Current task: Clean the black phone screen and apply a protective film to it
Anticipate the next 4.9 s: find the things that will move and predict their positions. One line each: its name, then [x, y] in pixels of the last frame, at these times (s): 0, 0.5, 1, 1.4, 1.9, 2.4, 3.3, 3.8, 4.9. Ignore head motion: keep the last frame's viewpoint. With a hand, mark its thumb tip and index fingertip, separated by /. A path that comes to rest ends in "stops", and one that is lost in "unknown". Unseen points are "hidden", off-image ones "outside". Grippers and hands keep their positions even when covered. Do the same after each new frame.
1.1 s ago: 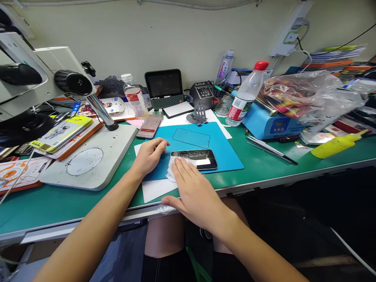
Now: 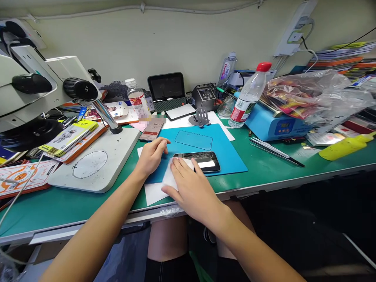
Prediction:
white cleaning wipe: [177, 172] [206, 173] [205, 170] [208, 170] [204, 157] [183, 170] [177, 168] [177, 163] [202, 166]
left hand: [167, 141]/[171, 146] [166, 141]/[169, 149] [166, 143]/[168, 151] [174, 149]/[175, 153] [169, 149]/[175, 150] [166, 145]/[173, 147] stops
right hand: [161, 187]/[168, 163] [193, 192]/[197, 167] [191, 185]/[202, 160] [192, 181]/[205, 158] [183, 171]/[201, 151] [161, 200]/[176, 161] [155, 198]/[173, 160] [155, 188]/[172, 155] [189, 189]/[197, 156]

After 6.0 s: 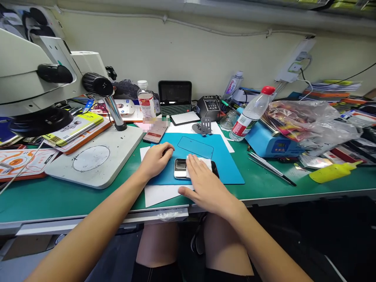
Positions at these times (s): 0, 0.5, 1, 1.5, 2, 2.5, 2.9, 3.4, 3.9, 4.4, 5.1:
white cleaning wipe: [199, 166] [185, 164] [195, 168] [205, 172] [212, 177] [207, 171] [193, 172] [184, 169] [185, 168] [186, 168] [190, 174]
left hand: [172, 149]/[175, 153] [172, 147]/[174, 153] [171, 148]/[173, 153] [171, 147]/[172, 153] [173, 148]/[174, 153] [173, 148]/[174, 153] [173, 148]/[174, 151] [172, 148]/[174, 146] [172, 149]/[174, 147] [172, 149]/[174, 151] [173, 149]/[174, 153]
right hand: [176, 191]/[185, 161] [162, 186]/[174, 157] unknown

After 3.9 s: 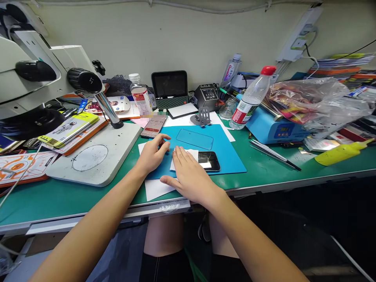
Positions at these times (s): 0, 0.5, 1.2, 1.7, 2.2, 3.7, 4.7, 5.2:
white cleaning wipe: [184, 160] [185, 160] [189, 165] [207, 164] [213, 160] [187, 159] [190, 163] [211, 170]
right hand: [159, 182]/[173, 152] [159, 180]/[173, 152] [164, 188]/[175, 158] [185, 179]/[193, 154] [190, 176]/[201, 152] [159, 182]/[175, 151] [164, 188]/[176, 157] [188, 188]/[197, 159]

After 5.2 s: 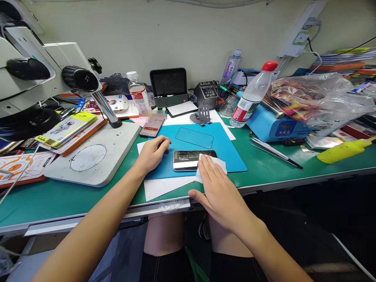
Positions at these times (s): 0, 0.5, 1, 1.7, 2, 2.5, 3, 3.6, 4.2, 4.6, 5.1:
white cleaning wipe: [210, 168] [217, 170] [211, 164] [188, 156] [193, 163] [194, 163] [190, 158] [191, 159] [195, 165] [186, 164] [191, 165]
left hand: [168, 140]/[170, 146] [169, 141]/[171, 147] [169, 140]/[171, 146] [168, 141]/[171, 145] [165, 138]/[167, 137] [162, 137]/[158, 127] [165, 142]/[165, 129] [172, 157]/[180, 151] [171, 154]/[180, 147] [170, 149]/[178, 147] [173, 148]/[179, 147]
right hand: [186, 187]/[196, 158] [193, 187]/[203, 158] [185, 184]/[197, 156] [164, 175]/[176, 149] [168, 189]/[178, 158] [170, 184]/[180, 157] [165, 178]/[177, 151] [168, 182]/[179, 153] [173, 193]/[179, 161] [160, 191]/[172, 158] [164, 191]/[175, 160]

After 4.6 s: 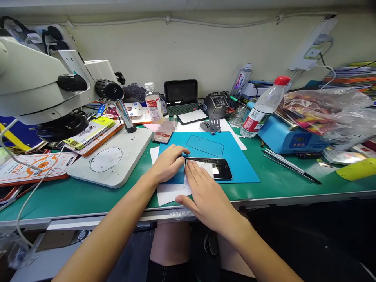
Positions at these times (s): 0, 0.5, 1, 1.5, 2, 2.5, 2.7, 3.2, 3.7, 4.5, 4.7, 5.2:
white cleaning wipe: [198, 172] [203, 174] [202, 174] [204, 171] [196, 167] [212, 169] [229, 178] [227, 175] [221, 175] [197, 166] [192, 167] [221, 170]
left hand: [182, 157]/[190, 156] [186, 156]/[191, 156] [185, 154]/[191, 156] [185, 158]/[192, 150] [181, 154]/[188, 143] [190, 163]/[196, 159] [201, 173]/[208, 166] [192, 147]/[197, 142] [173, 161]/[179, 159] [188, 167]/[195, 165] [193, 180]/[203, 166] [240, 193]/[229, 169]
right hand: [173, 198]/[183, 166] [177, 199]/[186, 168] [175, 196]/[185, 167] [178, 194]/[187, 166] [171, 187]/[183, 160] [191, 188]/[199, 162] [207, 197]/[213, 166] [204, 193]/[209, 164] [199, 202]/[202, 168] [174, 194]/[177, 161] [191, 190]/[190, 158] [244, 182]/[238, 163]

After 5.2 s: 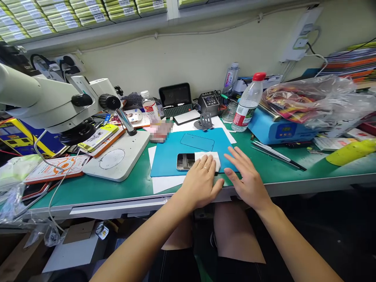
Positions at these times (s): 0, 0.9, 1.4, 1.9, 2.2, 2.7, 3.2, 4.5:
white cleaning wipe: [207, 161] [184, 162] [187, 161] [197, 163] [204, 160] [187, 163] [183, 162] [202, 158]
left hand: [223, 180]/[216, 160] [199, 174]/[192, 160] [203, 175]/[194, 159] [212, 179]/[202, 160] [226, 176]/[209, 156] [205, 181]/[193, 160] [202, 179]/[192, 160] [226, 178]/[208, 156]
right hand: [224, 170]/[221, 154] [229, 168]/[222, 152] [231, 169]/[223, 152] [232, 169]/[223, 152] [231, 170]/[224, 153] [219, 173]/[219, 153] [221, 173]/[219, 152] [223, 178]/[221, 150]

